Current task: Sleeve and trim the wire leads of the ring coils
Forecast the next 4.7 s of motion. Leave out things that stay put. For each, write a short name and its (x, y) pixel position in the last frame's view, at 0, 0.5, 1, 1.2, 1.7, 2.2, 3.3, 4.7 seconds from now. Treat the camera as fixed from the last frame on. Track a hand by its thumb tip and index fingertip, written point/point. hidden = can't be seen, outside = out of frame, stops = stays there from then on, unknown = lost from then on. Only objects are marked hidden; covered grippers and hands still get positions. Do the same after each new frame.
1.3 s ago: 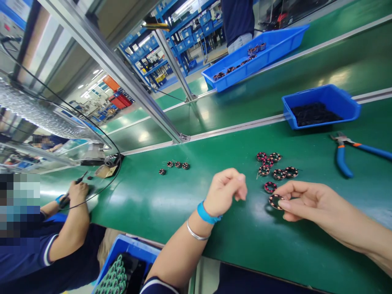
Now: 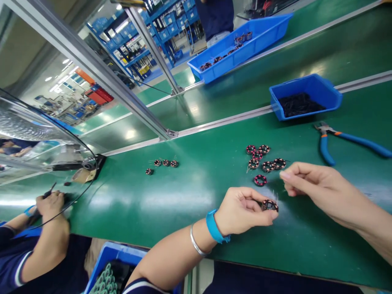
blue and orange cutting pliers: (332, 137) (332, 137) (362, 159) (373, 167) (326, 223) (325, 224) (326, 225) (320, 223)
black and copper ring coil: (269, 207) (269, 210) (267, 213) (270, 215) (273, 216) stops
left hand: (295, 232)/(268, 205) (294, 237)/(270, 204) (292, 237)/(276, 207) (293, 239)/(282, 210) (297, 245)/(286, 214) (290, 235)/(286, 212) (294, 247)/(288, 215) (295, 239)/(282, 211)
right hand: (274, 181)/(286, 194) (314, 132)/(329, 132) unknown

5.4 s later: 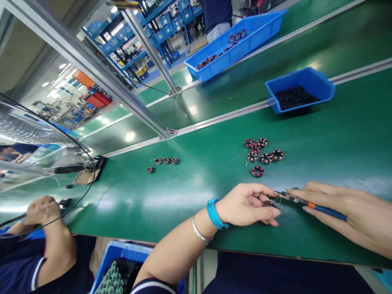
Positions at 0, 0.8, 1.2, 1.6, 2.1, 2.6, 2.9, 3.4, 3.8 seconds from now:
blue and orange cutting pliers: (311, 205) (311, 206) (311, 206) (311, 202) (329, 194) (347, 187) (276, 169) (285, 164) (291, 167)
black and copper ring coil: (269, 205) (270, 204) (270, 205) (271, 208) (205, 182) (170, 168) stops
red and black ring coil: (257, 171) (257, 171) (257, 171) (257, 171) (257, 171) (257, 173) (253, 182) (257, 186) (256, 184)
left hand: (295, 227)/(280, 202) (296, 228)/(280, 202) (297, 228)/(280, 202) (297, 230)/(284, 203) (212, 183)/(208, 173) (265, 182)/(258, 173) (268, 191)/(254, 181) (286, 197)/(254, 186) (284, 195)/(253, 185)

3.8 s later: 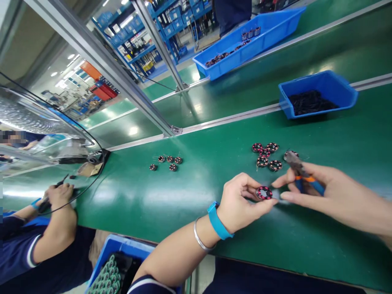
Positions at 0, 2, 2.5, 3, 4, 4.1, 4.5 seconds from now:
blue and orange cutting pliers: (303, 177) (318, 203) (317, 206) (315, 209) (316, 206) (316, 206) (323, 199)
red and black ring coil: (264, 193) (266, 203) (266, 202) (268, 201) (269, 203) (269, 203) (205, 176)
left hand: (295, 208)/(260, 193) (302, 229)/(272, 197) (307, 230)/(275, 202) (308, 227)/(278, 203) (307, 230)/(280, 203) (300, 223)/(277, 199) (215, 179)/(213, 165)
right hand: (274, 189)/(284, 188) (302, 208)/(296, 207) unknown

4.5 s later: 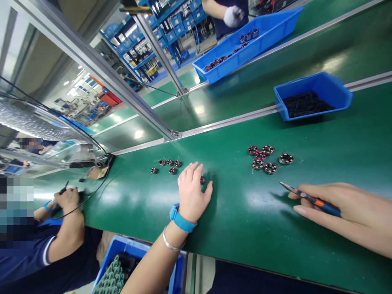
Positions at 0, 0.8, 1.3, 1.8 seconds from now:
blue and orange cutting pliers: (317, 203) (303, 193) (294, 187) (293, 186)
red and black ring coil: (202, 180) (176, 172) stops
black and copper ring coil: (257, 164) (272, 202) (274, 197) (271, 194)
left hand: (213, 182)/(210, 168) (284, 216)/(275, 202) (265, 209)/(232, 206) (286, 214)/(248, 203)

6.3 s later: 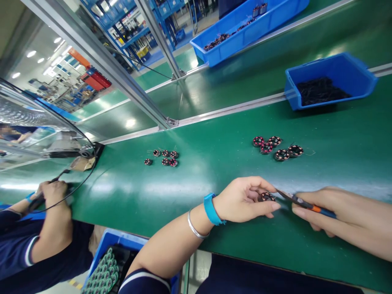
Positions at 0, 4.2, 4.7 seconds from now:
black and copper ring coil: (266, 198) (271, 205) (226, 187)
left hand: (289, 212)/(276, 196) (293, 234)/(279, 205) (237, 190)/(236, 178)

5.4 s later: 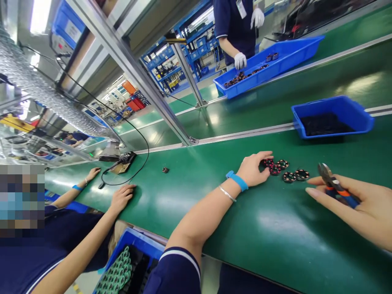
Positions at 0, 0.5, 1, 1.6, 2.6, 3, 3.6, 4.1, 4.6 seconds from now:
blue and orange cutting pliers: (338, 190) (299, 200) (291, 192) (296, 189) (295, 195) (292, 193) (302, 193) (313, 188) (317, 194)
red and black ring coil: (266, 163) (268, 199) (270, 204) (265, 197) (265, 198) (269, 202) (276, 213) (276, 215) (273, 210)
left hand: (267, 170)/(274, 154) (294, 216)/(266, 193) (301, 218)/(266, 205) (291, 206)/(259, 199) (293, 214)/(264, 198) (296, 222)/(266, 189) (300, 239)/(275, 196) (302, 242)/(277, 199) (301, 240)/(271, 201)
right hand: (307, 189)/(306, 187) (267, 201)/(273, 200) (263, 190)/(272, 196) (271, 187)/(281, 200) (267, 198)/(269, 206) (264, 196)/(269, 203) (275, 198)/(282, 205) (280, 190)/(288, 197) (284, 193)/(300, 203)

